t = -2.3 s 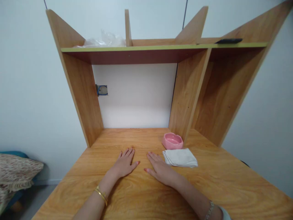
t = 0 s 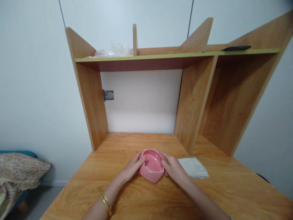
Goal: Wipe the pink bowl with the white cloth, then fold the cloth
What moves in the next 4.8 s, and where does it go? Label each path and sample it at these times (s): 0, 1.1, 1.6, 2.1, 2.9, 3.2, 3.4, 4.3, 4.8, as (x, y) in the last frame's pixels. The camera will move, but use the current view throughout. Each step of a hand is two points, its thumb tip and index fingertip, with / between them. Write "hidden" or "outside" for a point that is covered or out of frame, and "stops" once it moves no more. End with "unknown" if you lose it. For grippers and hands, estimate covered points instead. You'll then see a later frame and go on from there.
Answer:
pink bowl: (152, 165) (111, 146) stops
white cloth: (193, 168) (193, 168) (193, 168) (187, 168) (172, 165) (163, 165) (155, 165) (121, 170) (107, 166)
left hand: (145, 157)/(147, 151) (103, 146)/(106, 150) (105, 147)/(107, 149) (106, 148)/(109, 149) unknown
right hand: (161, 160)/(153, 152) (161, 159)/(159, 146) (181, 156)/(176, 151) (197, 159)/(192, 160) (180, 158)/(178, 158) (171, 159)/(169, 158) (164, 161)/(163, 158) (163, 169)/(161, 158) (162, 168)/(161, 159)

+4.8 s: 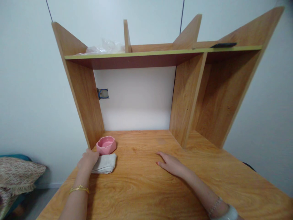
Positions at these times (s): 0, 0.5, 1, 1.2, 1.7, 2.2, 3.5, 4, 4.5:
left hand: (97, 152)/(90, 153) (97, 148)/(90, 148) (108, 143)/(108, 139) (131, 153)/(133, 146) (139, 163)/(134, 150) (139, 165)/(134, 152) (104, 142)/(93, 141) (102, 147)/(99, 141) unknown
right hand: (158, 163)/(156, 154) (158, 162)/(157, 154) (158, 162)/(156, 154) (157, 161)/(155, 155) (151, 169)/(151, 155) unknown

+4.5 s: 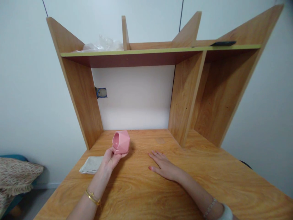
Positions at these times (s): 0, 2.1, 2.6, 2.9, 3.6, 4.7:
pink bowl: hidden (139, 145) (134, 148) stops
white cloth: (93, 164) (105, 143) (158, 140) (159, 147) (163, 143) (171, 136)

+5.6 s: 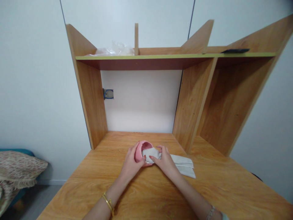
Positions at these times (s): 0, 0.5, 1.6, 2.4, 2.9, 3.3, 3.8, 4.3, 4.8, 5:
pink bowl: (143, 151) (147, 153) (148, 155) (149, 158) (153, 148) (151, 151) (150, 156) (151, 149) (150, 151) (149, 151)
white cloth: (176, 164) (177, 164) (174, 160) (170, 154) (160, 159) (158, 161) (172, 153) (159, 157) (156, 160) (155, 160)
left hand: (144, 158)/(141, 143) (151, 166)/(149, 146) (152, 166)/(147, 145) (149, 168)/(152, 148) (154, 165)/(140, 144) (155, 166)/(146, 149) (149, 166)/(142, 144) (155, 166)/(140, 143) (152, 164)/(140, 143) (151, 164)/(140, 142)
right hand: (152, 156)/(155, 148) (151, 157)/(156, 144) (150, 159)/(159, 145) (155, 154)/(156, 139) (157, 149)/(158, 144) (152, 152)/(159, 142) (156, 153)/(161, 136) (158, 149)/(162, 141) (153, 154)/(159, 142) (152, 154)/(159, 141)

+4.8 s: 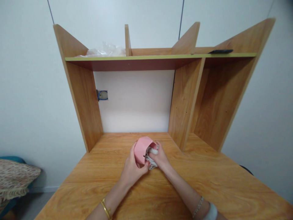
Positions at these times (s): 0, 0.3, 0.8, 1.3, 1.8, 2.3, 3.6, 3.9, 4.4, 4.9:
pink bowl: (145, 150) (144, 150) (145, 157) (145, 155) (145, 148) (146, 152) (146, 151) (146, 151) (146, 154) (145, 155)
white cloth: (152, 159) (151, 159) (167, 152) (154, 157) (152, 160) (154, 161) hidden (169, 155) (170, 151) (166, 153)
left hand: (147, 163)/(135, 143) (146, 164)/(135, 142) (147, 168)/(139, 145) (145, 162)/(134, 141) (147, 162)/(134, 143) (148, 166)/(139, 144) (147, 164)/(138, 145) (147, 164)/(138, 144) (149, 166)/(140, 147) (147, 165)/(139, 148)
right hand: (148, 153)/(154, 141) (147, 153)/(155, 140) (152, 153)/(154, 138) (152, 150)/(153, 139) (146, 151)/(147, 149) (150, 153)/(157, 139) unknown

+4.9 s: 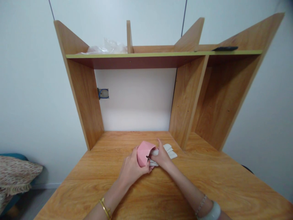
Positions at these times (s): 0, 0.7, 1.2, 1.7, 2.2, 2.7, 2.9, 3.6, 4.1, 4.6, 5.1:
pink bowl: (146, 153) (147, 159) (147, 148) (145, 151) (145, 158) (146, 148) (145, 150) (135, 149) (136, 146) (141, 147) (142, 149)
white cloth: (167, 152) (159, 150) (155, 157) (155, 160) (159, 155) (156, 162) (157, 165) (155, 155) (157, 160) (140, 165) (141, 167)
left hand: (148, 163)/(139, 146) (149, 165)/(140, 146) (152, 163)/(138, 142) (150, 164)/(138, 144) (146, 163)/(137, 142) (150, 161)/(137, 142) (146, 161)/(137, 142) (132, 147)/(130, 147) (130, 144)/(131, 150) (136, 147)/(135, 148) (140, 149)/(136, 147)
right hand: (149, 155)/(156, 137) (154, 153)/(154, 135) (152, 149)/(151, 146) (151, 152)/(156, 137) (152, 153)/(154, 137) (149, 151)/(151, 143) (146, 155)/(150, 145) (151, 150)/(153, 144) (154, 158)/(157, 154) (144, 151)/(140, 149) (149, 150)/(147, 144)

